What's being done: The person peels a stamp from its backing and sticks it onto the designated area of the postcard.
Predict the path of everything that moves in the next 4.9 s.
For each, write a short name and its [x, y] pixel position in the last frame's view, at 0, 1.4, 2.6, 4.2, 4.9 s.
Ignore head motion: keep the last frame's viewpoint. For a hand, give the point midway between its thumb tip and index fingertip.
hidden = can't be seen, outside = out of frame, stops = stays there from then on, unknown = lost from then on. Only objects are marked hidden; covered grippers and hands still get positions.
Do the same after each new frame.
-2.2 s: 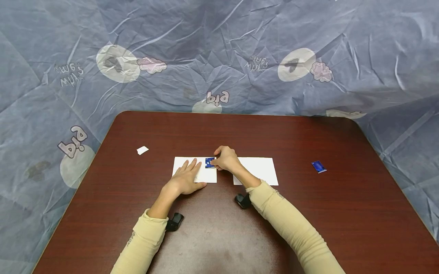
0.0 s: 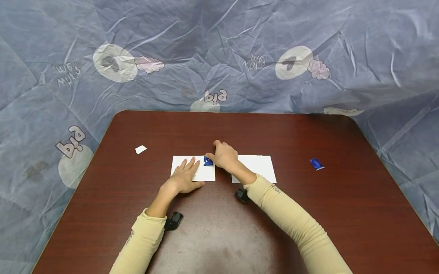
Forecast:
right hand: [215, 150] [215, 148] [217, 152] [321, 153] [324, 165]

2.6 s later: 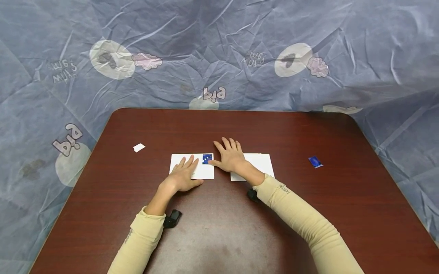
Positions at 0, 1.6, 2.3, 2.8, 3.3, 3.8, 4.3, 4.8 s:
blue patterned stamp: [315, 161] [314, 161] [315, 163] [319, 164] [318, 150] [307, 133] [274, 131] [247, 137]
right hand: [216, 150] [320, 151] [323, 163] [327, 161] [329, 145] [318, 129] [286, 127] [260, 134]

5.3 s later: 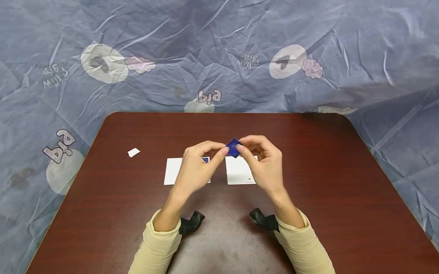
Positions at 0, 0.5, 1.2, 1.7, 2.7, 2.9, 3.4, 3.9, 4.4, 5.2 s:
blue patterned stamp: [234, 148] [227, 141] [231, 143] [229, 146] [228, 151] [229, 151] [228, 151] [229, 150] [229, 149] [234, 144]
left hand: [232, 149] [225, 144] [228, 142] [232, 144] [235, 145] stops
right hand: [244, 144] [231, 148] [241, 145] [238, 149] [240, 149] [240, 147] [239, 145] [239, 148] [239, 149] [241, 145]

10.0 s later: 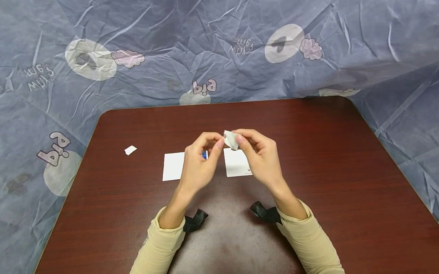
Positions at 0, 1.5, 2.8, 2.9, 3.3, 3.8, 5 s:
blue patterned stamp: [233, 140] [234, 139] [238, 138] stops
white stamp backing paper: [230, 141] [230, 141] [228, 142] [228, 142] [227, 144] [217, 138] [175, 123]
left hand: [227, 141] [227, 141] [227, 142] [227, 142] [226, 141] [216, 135] [173, 120]
right hand: [239, 135] [240, 135] [245, 132] [245, 132] stops

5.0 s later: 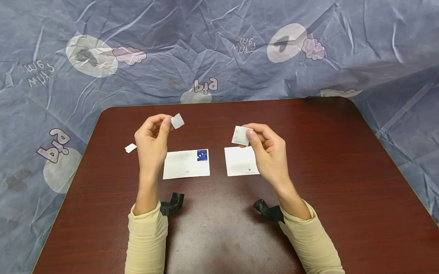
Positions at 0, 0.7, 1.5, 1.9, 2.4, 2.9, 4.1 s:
white stamp backing paper: [177, 121] [162, 119] [149, 125] [147, 131] [145, 137] [145, 140] [144, 146]
left hand: [175, 118] [159, 117] [148, 123] [145, 129] [144, 135] [145, 138] [126, 122]

